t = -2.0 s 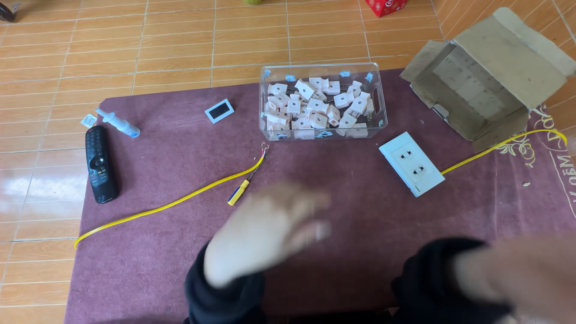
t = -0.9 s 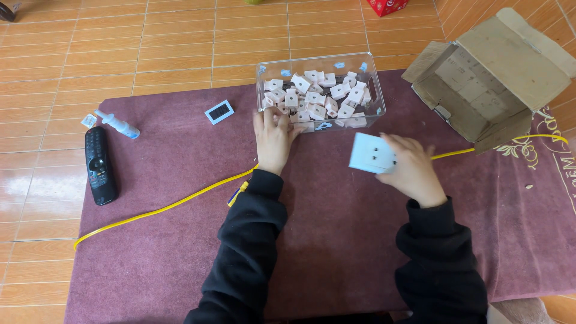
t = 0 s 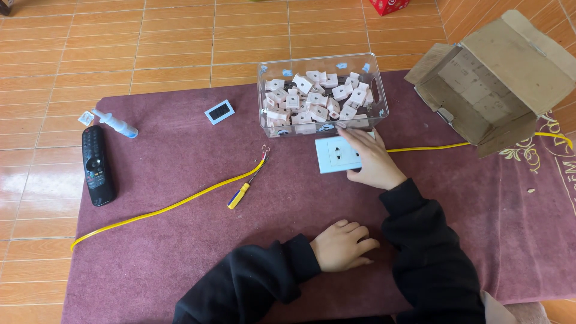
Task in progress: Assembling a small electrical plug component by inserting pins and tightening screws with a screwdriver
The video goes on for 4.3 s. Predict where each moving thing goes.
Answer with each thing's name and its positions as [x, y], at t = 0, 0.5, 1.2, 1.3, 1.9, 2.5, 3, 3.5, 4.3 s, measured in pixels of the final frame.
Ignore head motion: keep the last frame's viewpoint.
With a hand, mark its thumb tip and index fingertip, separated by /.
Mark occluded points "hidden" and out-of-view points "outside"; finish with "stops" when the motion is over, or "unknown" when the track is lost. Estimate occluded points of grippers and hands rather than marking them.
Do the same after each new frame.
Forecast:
left hand: [368, 260]/[376, 242] [366, 256]/[376, 242] [370, 282]/[376, 280] stops
right hand: [351, 170]/[341, 129] [341, 176]/[343, 134] [342, 171]/[345, 134] [342, 171]/[345, 134] [342, 173]/[347, 130] [353, 156]/[357, 135] [352, 159]/[346, 147] [354, 160]/[347, 150] [356, 163]/[350, 152]

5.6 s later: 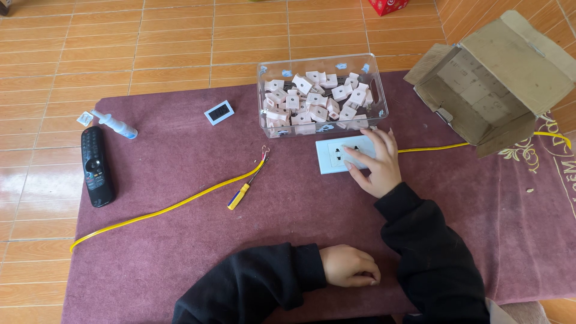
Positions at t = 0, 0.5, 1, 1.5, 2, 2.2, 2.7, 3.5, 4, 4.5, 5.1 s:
white power socket with yellow cord: [347, 154] [347, 154] [347, 154] [354, 154] [379, 157] stops
yellow-handled screwdriver: [244, 190] [244, 190] [244, 190] [243, 189] [252, 190] [252, 189] [266, 175] [359, 305] [299, 178] [179, 54] [149, 87]
pale pink plug housing: hidden hidden hidden hidden [274, 116] [264, 111] [286, 74] [348, 83] [412, 93] hidden hidden
left hand: [369, 282]/[375, 282] [370, 282]/[376, 282] [339, 246]/[339, 243] [237, 191]/[230, 180] [240, 198]/[238, 192] [239, 195]/[239, 192] [257, 195]/[267, 177] outside [316, 191]/[324, 186] [199, 46]/[206, 44] [162, 79]/[168, 79]
right hand: [350, 164]/[345, 149] [356, 165]/[350, 152] [357, 161]/[353, 146] [320, 171]/[322, 163] [287, 127]/[287, 117] [266, 117]/[265, 107] [286, 80]/[286, 70] [409, 13]/outside [408, 78]/[407, 71] [233, 247]/[238, 246] outside

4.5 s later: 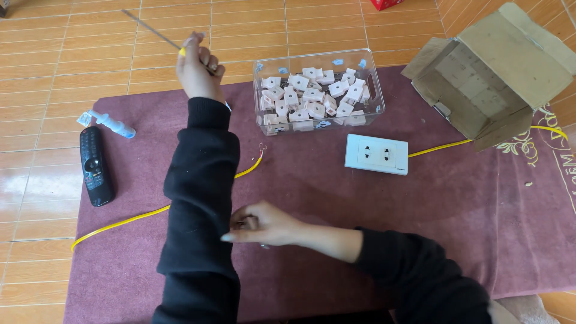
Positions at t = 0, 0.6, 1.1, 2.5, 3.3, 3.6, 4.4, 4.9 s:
yellow-handled screwdriver: [178, 49] [148, 82] [340, 178] [296, 159] [290, 163] [296, 169] [293, 172] [294, 174]
pale pink plug housing: hidden hidden hidden [355, 145] [328, 164] [330, 160] [342, 154] [330, 159]
left hand: [198, 40]/[205, 38] [161, 74]/[167, 74] [346, 185]/[355, 179] [313, 176]/[313, 168] [294, 172]/[300, 158] [298, 177]/[305, 165] [294, 182]/[298, 169] [294, 184]/[295, 168]
right hand: [233, 240]/[239, 239] outside [250, 215]/[249, 208] [357, 121]/[341, 124] [326, 165]/[320, 146] [326, 162]/[338, 136] [340, 151]/[341, 139] [327, 153]/[321, 149]

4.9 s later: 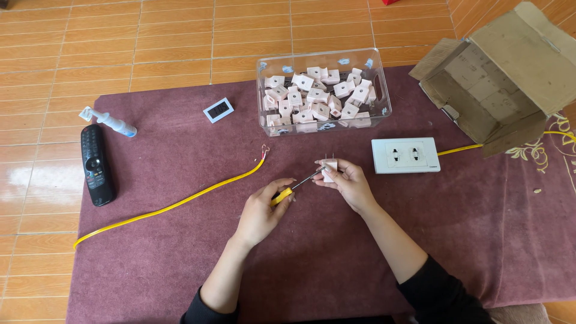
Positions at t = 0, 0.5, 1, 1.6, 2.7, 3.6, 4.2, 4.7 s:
left hand: [291, 200]/[292, 182] [285, 199]/[285, 188] [284, 195]/[284, 187] [281, 193]/[284, 186] [275, 183]/[282, 180] [285, 189]/[283, 175] [274, 180]/[282, 191] [277, 183]/[282, 183]

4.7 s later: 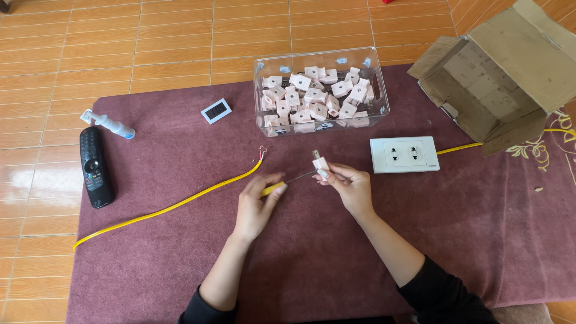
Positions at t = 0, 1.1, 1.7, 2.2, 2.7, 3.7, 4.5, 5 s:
yellow-handled screwdriver: [284, 184] [283, 182] [284, 186] [283, 182] [277, 185] [279, 187] [286, 196] [279, 191]
pale pink plug housing: [320, 167] [322, 167] [321, 170] [322, 168] [322, 169] [324, 179] [316, 192] [306, 191]
left hand: [276, 183]/[281, 183] [282, 184]/[283, 181] [275, 181]/[283, 188] [284, 187]/[283, 177] [261, 176]/[272, 189] [265, 179]/[277, 187] [298, 201]/[296, 193] [294, 198]/[291, 195]
right hand: [324, 172]/[325, 163] [324, 173]/[326, 164] [326, 172]/[326, 164] [325, 172]/[325, 164] [326, 171]/[326, 157] [319, 183]/[316, 171] [306, 198]/[307, 187] [309, 194]/[306, 170]

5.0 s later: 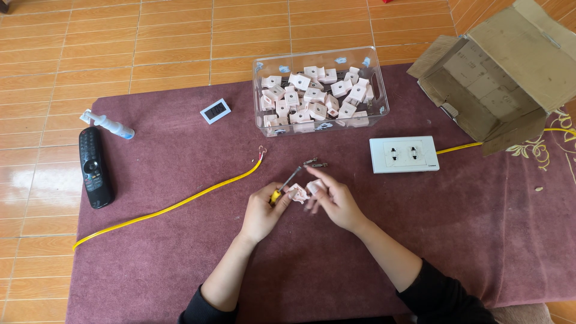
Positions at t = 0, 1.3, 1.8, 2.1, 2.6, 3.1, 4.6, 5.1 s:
yellow-handled screwdriver: [279, 191] [277, 189] [267, 183] [268, 183] [268, 184] [287, 184] stops
pale pink plug housing: [306, 191] [301, 187] [329, 149] [335, 143] stops
metal plug pin: [311, 161] [311, 161] [311, 161] [311, 161] [317, 164] [323, 166] [323, 175] [324, 175]
left hand: [294, 198]/[292, 195] [294, 191]/[292, 189] [285, 185]/[279, 178] [283, 184]/[281, 179] [281, 185]/[282, 180] [286, 191]/[285, 181] [277, 184]/[286, 186] [286, 191]/[283, 179]
right hand: [310, 194]/[307, 171] [310, 186]/[304, 176] [325, 160]/[328, 145] [335, 145]/[338, 132] [316, 172]/[306, 161] [331, 169]/[327, 162] [327, 176]/[326, 170] [326, 177]/[325, 170]

